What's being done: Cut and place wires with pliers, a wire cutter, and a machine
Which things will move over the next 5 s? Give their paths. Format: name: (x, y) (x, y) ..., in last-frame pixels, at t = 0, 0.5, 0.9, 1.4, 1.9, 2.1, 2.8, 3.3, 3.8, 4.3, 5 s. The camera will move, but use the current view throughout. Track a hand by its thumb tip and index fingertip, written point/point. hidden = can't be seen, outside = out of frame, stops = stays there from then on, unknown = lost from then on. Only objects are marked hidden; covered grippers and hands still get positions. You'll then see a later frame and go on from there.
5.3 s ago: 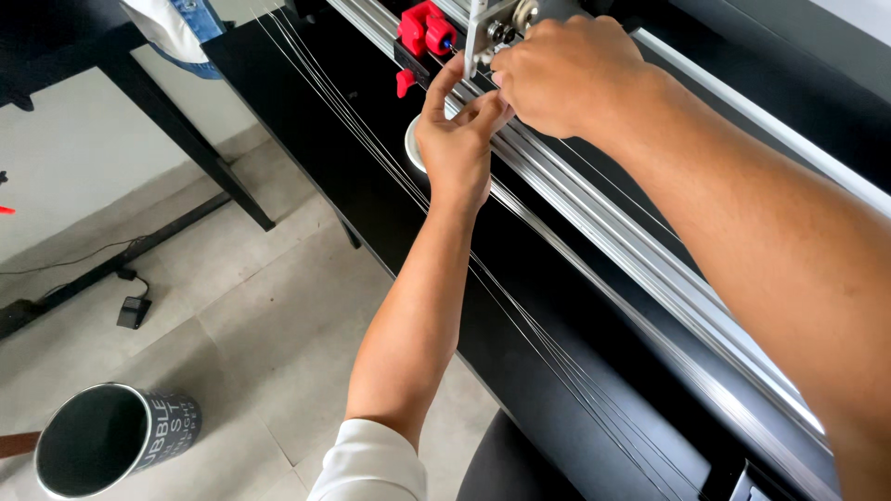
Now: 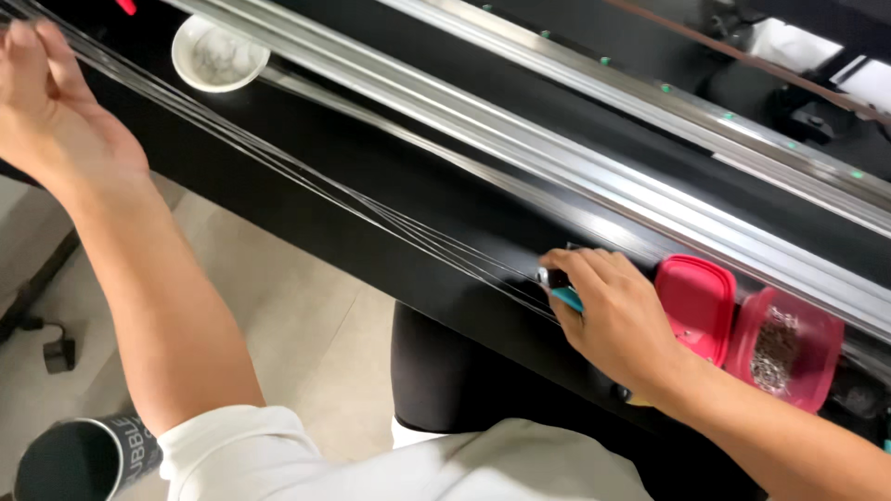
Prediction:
blue-handled wire cutter: (561, 291) (463, 310) (464, 325) (446, 314) (189, 189) (166, 159) (159, 191) (134, 170) (136, 197) (108, 185) (125, 169)
right hand: (544, 291)/(544, 266) (479, 293)/(456, 284) (470, 316)/(456, 302) (455, 310)/(431, 293) (218, 197)/(197, 173) (182, 157)/(195, 169) (158, 168)/(179, 181) (159, 166)/(186, 184) (128, 169)/(153, 175) (125, 166)/(148, 195) (147, 161)/(182, 178)

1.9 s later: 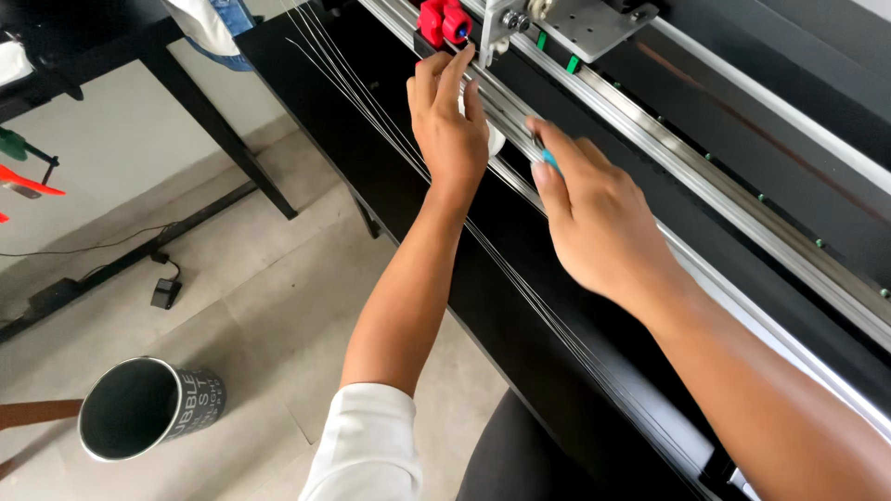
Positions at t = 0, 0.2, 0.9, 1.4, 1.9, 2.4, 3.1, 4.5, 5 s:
blue-handled wire cutter: (547, 154) (526, 95) (458, 100) (451, 64) (426, 84) (417, 63) (442, 56) (434, 94) outside
left hand: (463, 80)/(471, 49) (472, 60)/(478, 51) (459, 62)/(465, 60) (426, 55)/(432, 57) (424, 58)/(434, 65) (422, 73)/(432, 38) (449, 45)/(457, 42) (446, 45)/(450, 40) unknown
right hand: (544, 167)/(532, 125) (527, 98)/(513, 108) (489, 87)/(483, 104) (486, 83)/(482, 109) (456, 67)/(458, 79) (459, 63)/(450, 99) (473, 67)/(478, 97) (488, 133)/(496, 79) outside/(647, 462)

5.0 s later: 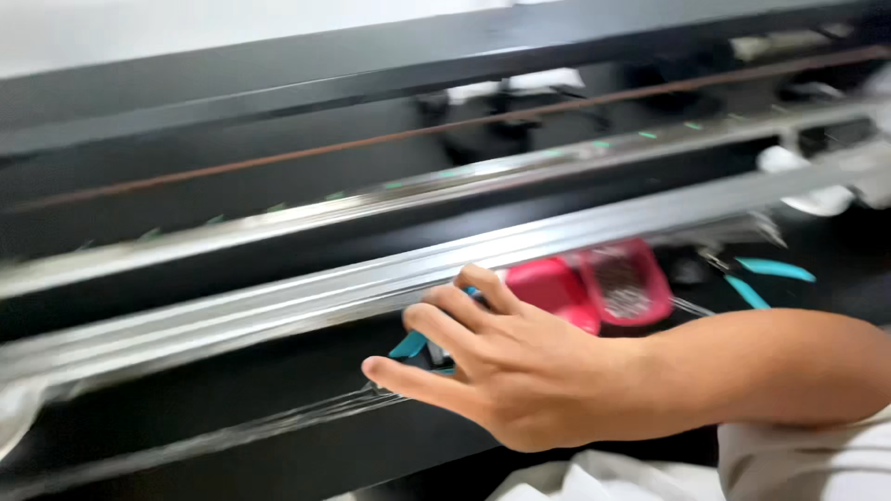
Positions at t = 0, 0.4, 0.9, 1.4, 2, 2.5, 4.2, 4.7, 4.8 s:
blue-handled wire cutter: (415, 341) (807, 252) outside stops
thin metal wire: hidden hidden hidden hidden outside outside outside (888, 500) (844, 483)
right hand: (450, 362)/(376, 356) (821, 281)/(838, 243) (856, 309)/(856, 285) outside outside outside unknown

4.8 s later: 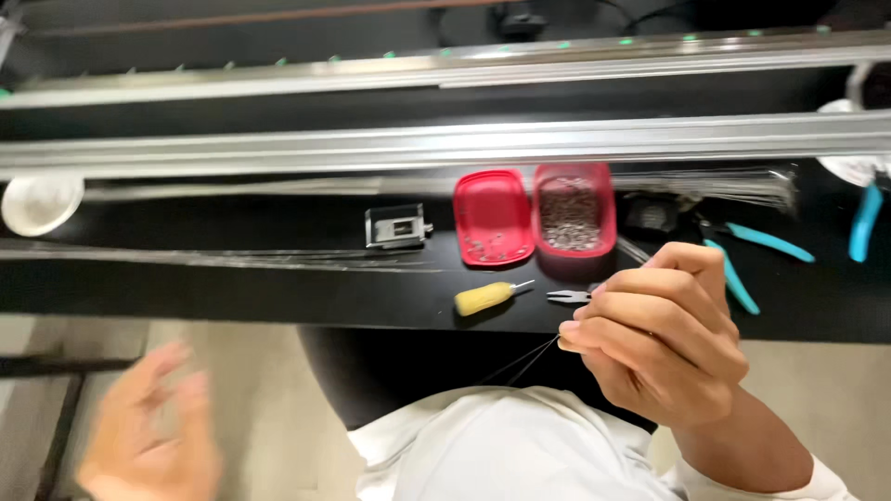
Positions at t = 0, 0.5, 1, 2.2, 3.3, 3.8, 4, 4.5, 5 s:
thin metal wire: (522, 363) (473, 349) (330, 404) (474, 386) (380, 404) (182, 430) (147, 332) (112, 266) (118, 259)
left hand: (187, 390)/(165, 363) (456, 357)/(454, 349) (442, 340)/(446, 330) (440, 339)/(447, 336) (333, 353)/(343, 345) outside outside outside outside
right hand: (571, 326)/(572, 327) (484, 337)/(494, 336) (492, 349)/(481, 338) (483, 332)/(483, 345) (389, 351)/(382, 341) (132, 290)/(160, 300) outside/(9, 232) outside outside

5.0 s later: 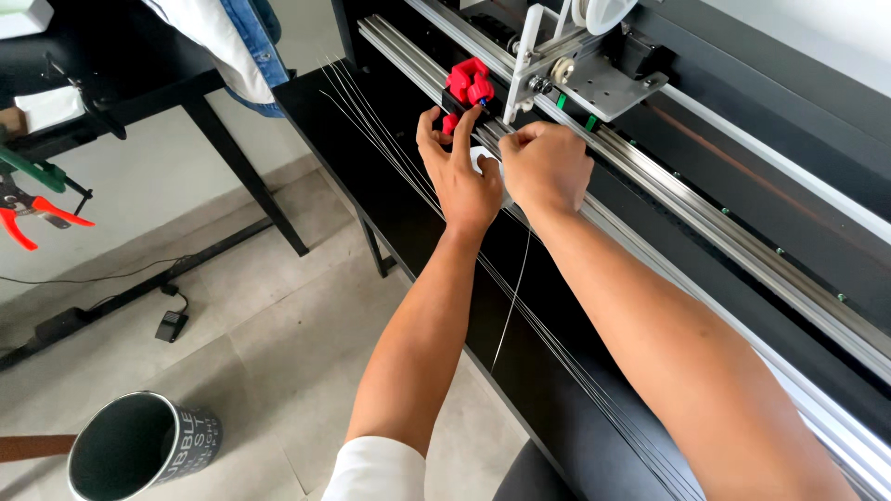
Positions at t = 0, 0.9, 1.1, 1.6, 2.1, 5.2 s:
thin metal wire: (518, 285) outside outside outside outside outside
left hand: (479, 162)/(476, 110) (562, 241)/(590, 230) outside outside outside unknown
right hand: (513, 144)/(512, 149) (843, 418)/(837, 412) outside outside unknown

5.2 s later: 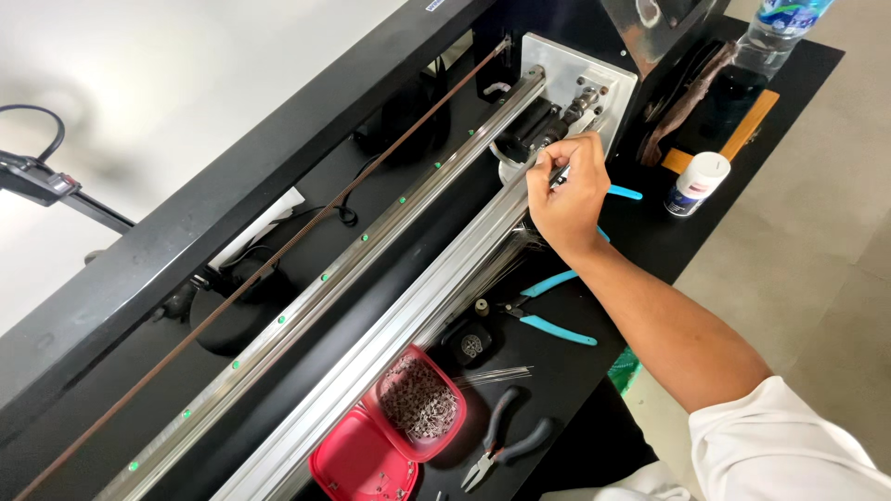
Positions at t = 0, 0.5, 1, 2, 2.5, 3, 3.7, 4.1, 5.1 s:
thin metal wire: (526, 164) (527, 164) (530, 160) (566, 136) (565, 142) (555, 139) (555, 140) (545, 149) (547, 139)
right hand: (550, 154)/(550, 163) (552, 153)/(550, 162) (554, 146)/(557, 154) (603, 140)/(605, 142) (603, 139)/(608, 138) (569, 156)/(561, 153) (569, 156)/(558, 148) (548, 154)/(539, 156) (575, 134)/(567, 141)

